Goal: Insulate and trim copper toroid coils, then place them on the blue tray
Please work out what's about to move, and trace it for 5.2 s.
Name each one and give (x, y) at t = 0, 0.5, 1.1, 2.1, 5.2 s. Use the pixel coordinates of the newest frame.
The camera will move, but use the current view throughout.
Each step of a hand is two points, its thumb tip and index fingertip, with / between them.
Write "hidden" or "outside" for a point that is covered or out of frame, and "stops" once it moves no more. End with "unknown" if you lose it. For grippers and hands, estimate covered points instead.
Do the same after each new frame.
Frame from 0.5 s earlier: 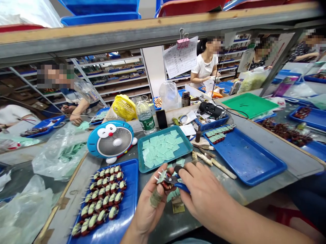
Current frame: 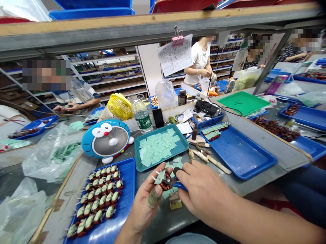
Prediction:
copper toroid coil with green insulating board: (164, 180) (167, 179) (186, 162) (182, 173) hidden
blue-handled pliers: (178, 185) (187, 175) (200, 173) (201, 165) (209, 170)
left hand: (159, 186)/(162, 166) (177, 184)/(173, 169) (184, 163)/(185, 156) (190, 176)/(185, 161) (131, 180)/(133, 182)
right hand: (179, 186)/(179, 183) (179, 184)/(180, 174) (202, 174)/(199, 172) (191, 173)/(191, 165) (185, 199)/(183, 186)

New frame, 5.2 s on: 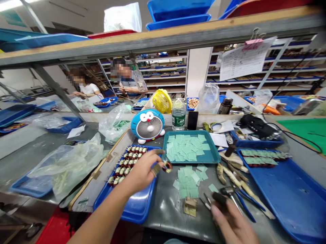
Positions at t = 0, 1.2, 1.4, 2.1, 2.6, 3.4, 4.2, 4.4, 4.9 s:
copper toroid coil with cream top: (166, 166) (185, 194) (186, 196) (190, 200) (192, 200) (189, 194) stops
cutters with tape-wrapped handle: (209, 205) (220, 208) (224, 213) (217, 207) (220, 206) (218, 198) (215, 199) (214, 199) (212, 199)
left hand: (161, 163)/(161, 165) (191, 204)/(191, 190) (193, 209)/(193, 193) (187, 204)/(193, 191) (196, 213)/(194, 190) (193, 203)/(191, 184) (195, 202)/(191, 182) (197, 205)/(193, 181) (198, 202)/(195, 187)
right hand: (206, 207)/(205, 194) (225, 220)/(221, 214) (234, 217)/(221, 205) (202, 206)/(202, 201) (204, 204)/(208, 196) (206, 198)/(208, 192) (206, 194)/(202, 192) (201, 191)/(199, 195) (202, 194)/(201, 200)

